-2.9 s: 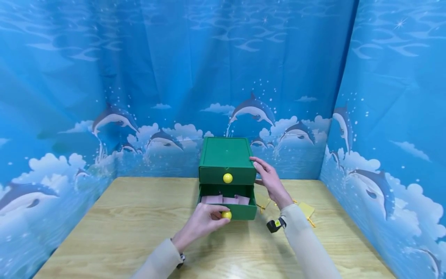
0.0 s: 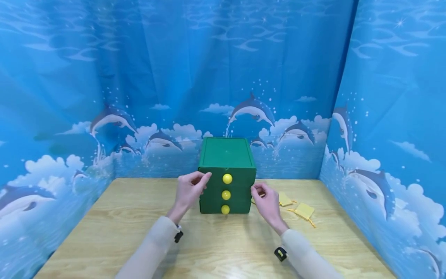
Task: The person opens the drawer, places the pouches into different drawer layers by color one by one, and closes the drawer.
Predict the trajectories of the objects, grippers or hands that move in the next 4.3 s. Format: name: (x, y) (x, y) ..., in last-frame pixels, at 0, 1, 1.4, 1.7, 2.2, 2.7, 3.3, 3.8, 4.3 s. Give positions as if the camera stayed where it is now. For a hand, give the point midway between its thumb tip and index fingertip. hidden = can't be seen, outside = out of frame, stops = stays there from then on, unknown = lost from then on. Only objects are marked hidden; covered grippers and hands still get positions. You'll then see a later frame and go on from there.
green bottom drawer with yellow knob: (226, 208) (225, 207) (225, 207) (225, 208) (225, 214) (224, 220) (224, 223) stops
left hand: (209, 178) (206, 160) stops
right hand: (251, 189) (224, 211) (223, 211) (222, 211) (223, 220) (223, 230) (223, 235) (226, 233) (236, 221)

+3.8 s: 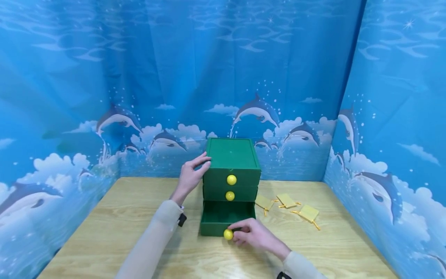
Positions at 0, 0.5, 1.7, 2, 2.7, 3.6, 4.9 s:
yellow drawstring pouch: (309, 212) (309, 212) (309, 212) (309, 212) hidden (308, 215) (290, 212)
right hand: (230, 233) (240, 222) (263, 216) (269, 216) (290, 211) (307, 215) (291, 209)

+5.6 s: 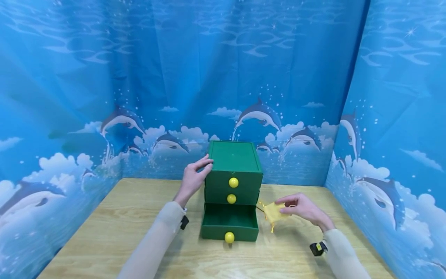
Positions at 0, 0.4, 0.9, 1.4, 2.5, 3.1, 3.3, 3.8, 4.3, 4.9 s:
yellow drawstring pouch: (276, 212) (263, 212) (249, 211) (236, 216) (215, 219) stops
right hand: (277, 207) (267, 206) (252, 207) (238, 213) (220, 216) (227, 214) (232, 211) (255, 195) (265, 194) (264, 206)

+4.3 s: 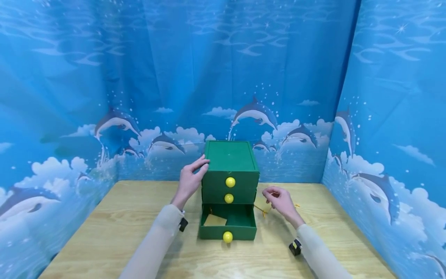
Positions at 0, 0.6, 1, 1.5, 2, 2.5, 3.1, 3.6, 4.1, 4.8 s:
yellow drawstring pouch: (262, 204) (262, 204) (262, 204) (262, 208) (264, 203) (262, 203) (254, 210) (240, 214) (229, 215) (219, 218)
right hand: (262, 193) (262, 205) (262, 208) (266, 212) (267, 206) (267, 206) (259, 213) (245, 217) (235, 219) (225, 220)

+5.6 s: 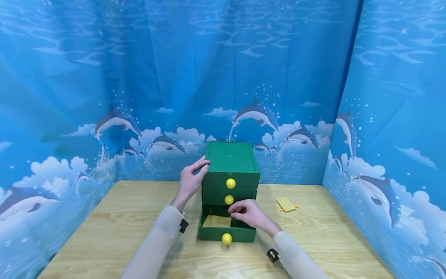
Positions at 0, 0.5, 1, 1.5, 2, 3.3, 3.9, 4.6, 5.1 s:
yellow drawstring pouch: (286, 205) (286, 205) (286, 205) hidden hidden (287, 205) (283, 205) (275, 211) (267, 213)
right hand: (229, 214) (237, 211) (247, 205) (258, 199) (262, 204) (285, 206) (284, 210) (277, 211) (269, 210)

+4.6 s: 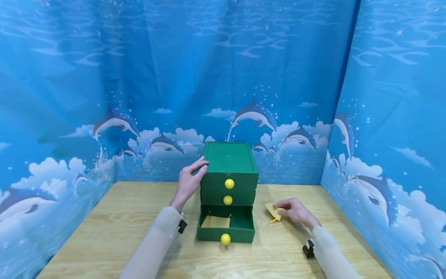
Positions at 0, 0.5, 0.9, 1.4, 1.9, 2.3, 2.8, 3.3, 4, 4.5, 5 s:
yellow drawstring pouch: (274, 211) (266, 213) (261, 212) (250, 211) (241, 213) (238, 216) (236, 219) (235, 221) stops
right hand: (275, 211) (268, 210) (264, 209) (254, 208) (245, 211) (241, 213) (238, 216) (236, 218) (236, 215) (228, 228) (223, 237)

